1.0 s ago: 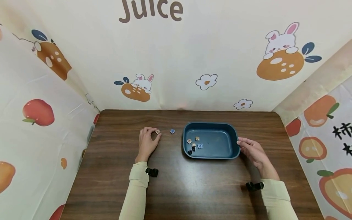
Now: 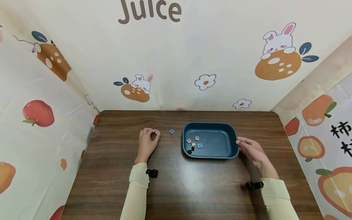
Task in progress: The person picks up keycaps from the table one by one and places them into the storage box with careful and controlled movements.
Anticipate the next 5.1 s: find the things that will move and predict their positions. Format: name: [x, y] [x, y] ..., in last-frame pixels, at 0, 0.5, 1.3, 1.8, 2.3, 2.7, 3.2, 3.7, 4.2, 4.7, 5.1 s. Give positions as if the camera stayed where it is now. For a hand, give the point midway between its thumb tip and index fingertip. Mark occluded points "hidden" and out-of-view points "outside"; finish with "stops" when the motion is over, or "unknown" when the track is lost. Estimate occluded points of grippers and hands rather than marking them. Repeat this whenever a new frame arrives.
beige keycap: [158, 133] [161, 131] [164, 131] [168, 132] [171, 131] [176, 132] [184, 133] [189, 135] [192, 136] stops
left hand: [158, 133] [162, 133] [164, 132] [168, 132] [172, 133] [177, 133] [185, 135] [190, 137] [194, 138] stops

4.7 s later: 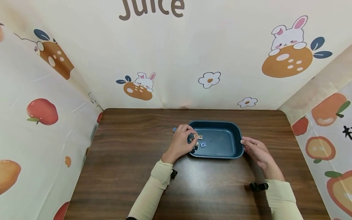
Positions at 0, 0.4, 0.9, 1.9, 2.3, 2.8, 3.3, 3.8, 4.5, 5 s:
beige keycap: [196, 136] [198, 137] [199, 138] [202, 146] [203, 149] stops
left hand: [198, 138] [199, 138] [201, 140] [203, 141] [200, 139] [190, 133] [180, 130] [177, 131] stops

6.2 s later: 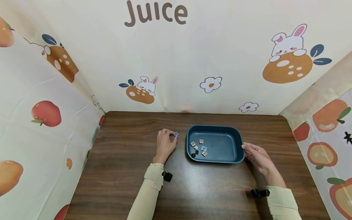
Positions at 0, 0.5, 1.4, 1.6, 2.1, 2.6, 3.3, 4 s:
blue keycap: [176, 134] [176, 135] [179, 135] [179, 136] [186, 137] [191, 138] [197, 140] [201, 142]
left hand: [176, 136] [176, 137] [179, 137] [179, 138] [186, 139] [191, 140] [198, 142] [201, 143]

